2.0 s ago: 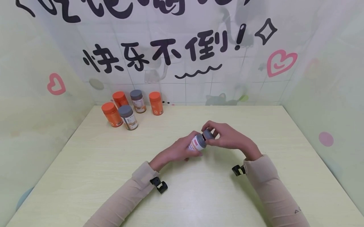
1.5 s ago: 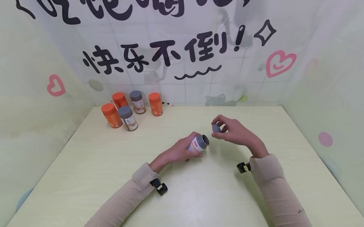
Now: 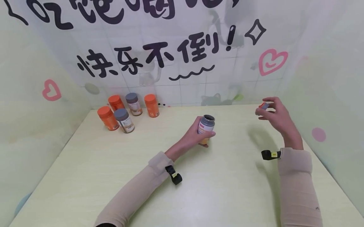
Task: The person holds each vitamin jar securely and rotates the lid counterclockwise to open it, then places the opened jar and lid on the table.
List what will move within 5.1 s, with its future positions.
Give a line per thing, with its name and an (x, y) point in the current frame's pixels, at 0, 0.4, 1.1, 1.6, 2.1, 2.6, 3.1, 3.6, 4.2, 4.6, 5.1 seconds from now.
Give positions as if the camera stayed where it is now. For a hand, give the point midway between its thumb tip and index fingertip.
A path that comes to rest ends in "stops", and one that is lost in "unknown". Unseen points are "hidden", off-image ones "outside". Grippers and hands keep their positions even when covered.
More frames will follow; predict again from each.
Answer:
gray vitamin jar with white label: (205, 129) (214, 120) (234, 113) (239, 113) (228, 118) stops
gray lid with red inner rim: (264, 107) (267, 106) (266, 105) (264, 105) (263, 106) (260, 108) (253, 113) (250, 121) stops
left hand: (206, 126) (211, 119) (230, 114) (234, 115) (225, 116) (204, 119) (175, 117) (148, 111) (124, 107) (110, 108) (115, 109)
right hand: (254, 105) (257, 104) (256, 102) (257, 103) (256, 103) (255, 106) (248, 111) (245, 117) (244, 118) (245, 120) (247, 121)

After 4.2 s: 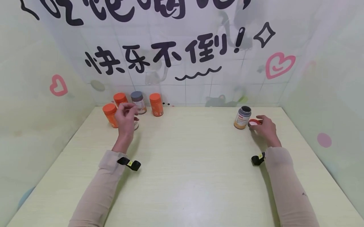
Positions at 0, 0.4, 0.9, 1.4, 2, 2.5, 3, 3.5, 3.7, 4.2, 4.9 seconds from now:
gray vitamin jar with white label: (135, 125) (135, 125) (129, 118) (128, 118) (131, 117) (133, 117) (147, 119) (168, 124) (175, 128) (190, 136) (195, 142)
left hand: (130, 105) (116, 106) (121, 106) (125, 113) unknown
right hand: (249, 121) (250, 122) (252, 124) (249, 125) (238, 118) (232, 116) (229, 112) (227, 110) (225, 112) (216, 117) (199, 127)

